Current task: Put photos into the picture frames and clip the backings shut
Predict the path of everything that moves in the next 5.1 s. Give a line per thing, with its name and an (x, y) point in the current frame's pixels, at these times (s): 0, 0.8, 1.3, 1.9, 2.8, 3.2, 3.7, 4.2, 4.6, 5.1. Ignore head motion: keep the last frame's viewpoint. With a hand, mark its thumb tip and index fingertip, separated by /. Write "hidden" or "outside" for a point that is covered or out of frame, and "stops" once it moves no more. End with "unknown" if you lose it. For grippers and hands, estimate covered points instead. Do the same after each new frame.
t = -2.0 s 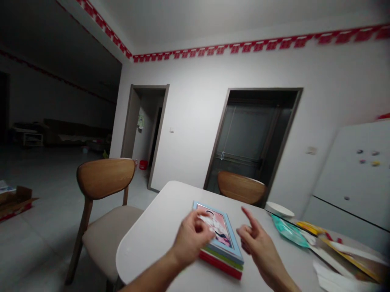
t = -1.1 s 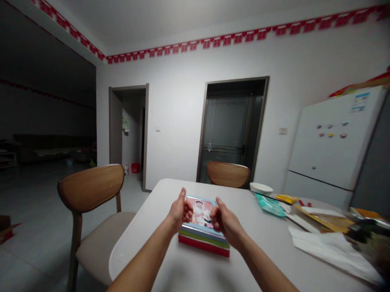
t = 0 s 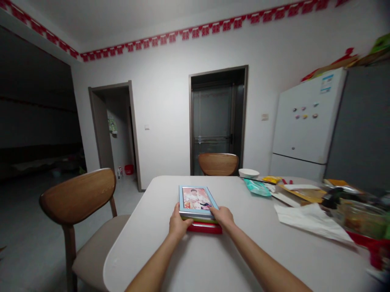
light blue picture frame: (197, 201) (207, 243) (213, 266) (210, 274) (209, 273) (209, 272) (211, 276) (211, 275) (211, 273) (214, 272)
brown backing board with stand: hidden (223, 239) (220, 267) (207, 271) (208, 274) (208, 271) (202, 275) (204, 276) (207, 271) (161, 258)
pink photo card with cream back: (197, 199) hidden hidden hidden hidden hidden hidden hidden hidden (213, 270)
left hand: (191, 219)/(180, 201) (197, 250)/(190, 219) (192, 272)/(184, 243) (185, 275)/(181, 247) (186, 276)/(182, 249) (185, 276)/(182, 249) (185, 276)/(181, 249) (185, 276)/(181, 250) (188, 271)/(181, 247) (149, 245)/(149, 243)
right hand: (211, 205)/(213, 204) (226, 281)/(214, 250) unknown

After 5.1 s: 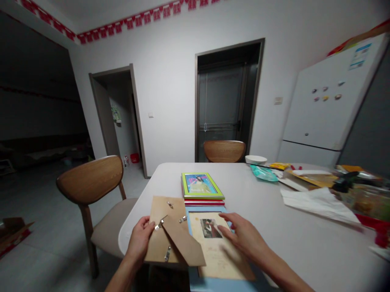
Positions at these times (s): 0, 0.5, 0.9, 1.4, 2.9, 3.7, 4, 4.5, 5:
light blue picture frame: (218, 245) (221, 244) (223, 237) (227, 249) (228, 255) (228, 255) (222, 250) (220, 247) (220, 247)
brown backing board with stand: (170, 230) (167, 239) (162, 239) (162, 239) (162, 239) (162, 239) (162, 239) (162, 239) (164, 234)
pink photo card with cream back: (217, 243) (221, 242) (219, 232) (190, 241) (227, 232) (225, 244) (221, 245) (217, 246) (221, 244)
left hand: (158, 221)/(158, 220) (157, 230)/(155, 217) (247, 272)/(238, 233) (173, 244)/(172, 225) (199, 250)/(192, 227) outside/(226, 277) outside/(225, 285) (188, 287)/(191, 251) (163, 256)/(162, 234)
right hand: (219, 226)/(216, 217) (241, 231)/(237, 215) (237, 216)/(233, 201) (245, 231)/(238, 220) (236, 219)/(229, 209) (234, 226)/(229, 229) (231, 233)/(231, 233) (213, 232)/(210, 225) (181, 254)/(173, 239)

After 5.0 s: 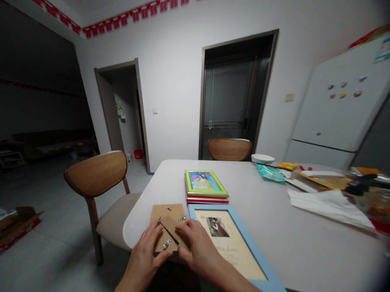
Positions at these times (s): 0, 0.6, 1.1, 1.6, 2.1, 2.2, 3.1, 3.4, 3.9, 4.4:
light blue picture frame: (227, 243) (221, 245) (219, 244) (218, 243) (216, 243) (217, 242) (218, 244) (218, 244) (217, 245) (220, 246)
brown backing board with stand: (169, 229) (223, 243) (220, 242) (217, 242) (216, 240) (216, 240) (217, 243) (217, 243) (215, 243) (220, 245)
left hand: (166, 249)/(165, 228) (217, 277)/(219, 256) outside/(212, 260) outside/(209, 258) outside/(212, 261) outside/(211, 264) outside/(210, 273) outside/(210, 274) outside/(210, 274) outside/(210, 270)
right hand: (185, 248)/(176, 233) (249, 268)/(235, 256) (238, 243)/(229, 234) (234, 237)/(228, 232) (202, 237)/(198, 242) (201, 236)/(198, 243) (212, 210)/(208, 207) (211, 211)/(212, 209) (205, 211)/(204, 215) (207, 209)/(208, 207)

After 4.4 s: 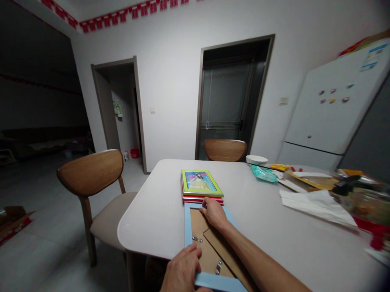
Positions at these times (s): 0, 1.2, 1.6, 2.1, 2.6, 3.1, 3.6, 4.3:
light blue picture frame: (214, 244) (222, 249) (218, 248) (219, 242) (267, 220) (284, 224) (270, 225) (271, 227)
brown backing board with stand: (213, 243) (220, 246) (217, 245) (218, 241) (257, 215) hidden hidden hidden
pink photo card with cream back: hidden hidden hidden hidden hidden (283, 222) (269, 224) (271, 227)
left hand: outside/(204, 267) outside/(209, 271) outside/(209, 269) (208, 285)/(209, 256) (253, 262)/(228, 218) (266, 247)/(261, 219) (250, 242)/(243, 220) (196, 197)/(194, 192)
right hand: (202, 208)/(203, 206) (211, 216)/(209, 220) (205, 212)/(207, 214) (229, 205)/(225, 205) (244, 226)/(240, 229) (293, 215)/(289, 207) (283, 215)/(279, 212) (219, 184)/(218, 183)

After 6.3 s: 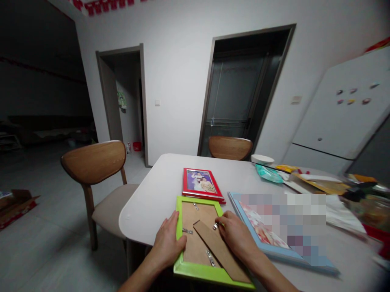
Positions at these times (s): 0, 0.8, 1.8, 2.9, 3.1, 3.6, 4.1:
right hand: (221, 224)/(215, 227) (188, 226)/(187, 228) (218, 264)/(206, 265) (218, 266)/(198, 239) (210, 260)/(199, 245) (198, 209)/(198, 213) (196, 209)/(194, 209)

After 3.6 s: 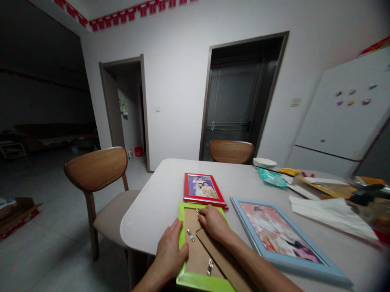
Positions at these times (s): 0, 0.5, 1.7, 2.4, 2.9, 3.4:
green picture frame: (208, 246) (207, 243) (213, 243) (221, 237) (221, 241) (222, 245)
brown backing board with stand: (207, 243) (206, 243) (164, 230) (143, 237) stops
blue photo card with cream back: hidden hidden (212, 242) (215, 231) (177, 231) (175, 229)
left hand: (183, 245)/(181, 222) (184, 245)/(181, 222) (154, 217)/(154, 220) (237, 289)/(220, 230) (212, 263)/(207, 231) (192, 244)/(201, 224)
right hand: (200, 215)/(200, 219) (198, 216)/(196, 215) (227, 232)/(226, 221) (235, 216)/(235, 201) (235, 220)/(234, 207) (237, 230)/(231, 219)

